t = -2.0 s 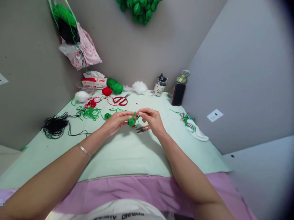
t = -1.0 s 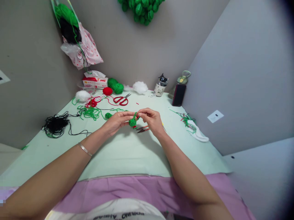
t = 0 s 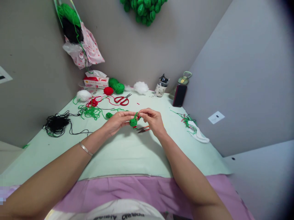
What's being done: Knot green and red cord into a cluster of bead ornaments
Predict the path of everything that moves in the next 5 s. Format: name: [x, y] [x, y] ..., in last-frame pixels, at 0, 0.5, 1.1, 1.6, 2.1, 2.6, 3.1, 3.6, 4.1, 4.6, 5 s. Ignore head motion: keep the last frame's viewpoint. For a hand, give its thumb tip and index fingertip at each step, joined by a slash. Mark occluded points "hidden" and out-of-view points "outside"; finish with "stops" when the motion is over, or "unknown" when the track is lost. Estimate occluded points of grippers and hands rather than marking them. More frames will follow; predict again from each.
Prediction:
green and red yarn ornament cluster: [134, 122] [134, 122] [132, 121] [133, 123] [134, 128] [137, 130] [133, 128] [134, 127] [134, 126] [134, 132] [135, 135]
left hand: [136, 117]/[139, 115] [136, 116]/[139, 115] [136, 116]/[134, 115] [136, 117]/[132, 115] [138, 120]/[136, 118] [136, 119]/[134, 115] [136, 121]/[134, 123] [136, 118]/[134, 118] [136, 119]/[134, 120] [138, 124]/[135, 126] [140, 127]/[136, 129]
right hand: [140, 114]/[139, 114] [137, 115]/[136, 115] [137, 115]/[140, 119] [137, 116]/[138, 119] [140, 112]/[135, 109] [135, 121]/[135, 123] [139, 125]/[136, 125] [134, 123]/[135, 125] [137, 117]/[132, 116] [141, 113]/[141, 114] [142, 111]/[142, 113]

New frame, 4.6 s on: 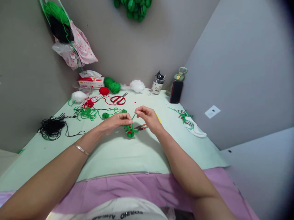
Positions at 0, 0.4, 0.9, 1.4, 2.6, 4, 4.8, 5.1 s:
green and red yarn ornament cluster: [130, 131] [131, 133] [130, 128] [132, 115] [132, 115] [130, 127] stops
left hand: [134, 122]/[131, 124] [136, 125]/[132, 128] [132, 121]/[135, 119] [128, 112]/[127, 107] [127, 110]/[127, 109] [132, 117]/[130, 119] stops
right hand: [136, 111]/[136, 113] [137, 110]/[137, 112] [143, 106]/[144, 105] [141, 107]/[141, 107] [137, 110]/[138, 111] [132, 117]/[129, 120] [132, 118]/[129, 121] [133, 115]/[131, 117]

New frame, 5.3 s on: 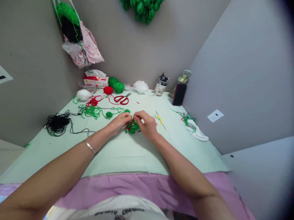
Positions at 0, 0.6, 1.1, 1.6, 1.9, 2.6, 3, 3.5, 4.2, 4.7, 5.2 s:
green and red yarn ornament cluster: [133, 126] [133, 127] [134, 127] [132, 120] [131, 120] [131, 120] [132, 120] [132, 121] [135, 127] [134, 129] [130, 125]
left hand: [135, 118]/[131, 120] [136, 119]/[130, 120] [138, 120]/[133, 120] [132, 113]/[130, 111] [133, 112]/[130, 111] [134, 113]/[132, 113] [135, 114]/[132, 112] [136, 115]/[135, 116] [138, 118]/[136, 122] [140, 120]/[138, 122] [138, 119]/[137, 117]
right hand: [136, 118]/[133, 119] [136, 117]/[132, 118] [147, 106]/[146, 107] [138, 114]/[136, 115] [137, 116]/[134, 117] [137, 117]/[134, 118] [136, 117]/[136, 118] [139, 113]/[137, 113] [138, 114]/[138, 116] [142, 111]/[143, 113] [146, 107]/[146, 109]

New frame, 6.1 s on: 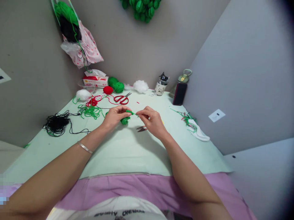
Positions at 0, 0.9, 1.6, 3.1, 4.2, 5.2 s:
green and red yarn ornament cluster: [126, 118] [129, 120] [129, 126] [128, 127] [124, 120] [129, 123]
red-handled thread snips: [142, 128] [142, 128] [142, 128] [142, 128] [143, 122] [139, 117]
left hand: [133, 114]/[131, 112] [135, 116]/[133, 114] [137, 123]/[133, 119] [137, 120]/[132, 119] [132, 114]/[133, 108] [136, 117]/[139, 108]
right hand: [140, 115]/[135, 116] [136, 115]/[137, 117] [136, 118]/[135, 120] [146, 108]/[142, 110] [145, 124]/[144, 124] [138, 116]/[137, 121]

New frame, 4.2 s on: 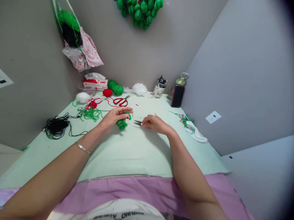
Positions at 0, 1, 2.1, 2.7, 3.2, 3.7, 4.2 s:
green and red yarn ornament cluster: [123, 122] [128, 125] [132, 120] [130, 121] [121, 132] stops
red-handled thread snips: [142, 123] [138, 119] [142, 112] [147, 109] [139, 117] [139, 123] [138, 123]
small green, white and red yarn motif: hidden hidden [121, 117] [121, 117] [121, 117] [121, 116] [98, 144]
left hand: [131, 116]/[132, 110] [135, 119]/[138, 110] [125, 111]/[121, 100] [133, 119]/[132, 119] [120, 118]/[120, 119] [124, 113]/[123, 114] [121, 113]/[121, 112]
right hand: [144, 126]/[143, 126] [137, 118]/[136, 123] [136, 116]/[136, 116] [138, 113]/[139, 111] [136, 118]/[137, 121] [142, 117]/[140, 117] [144, 118]/[141, 119]

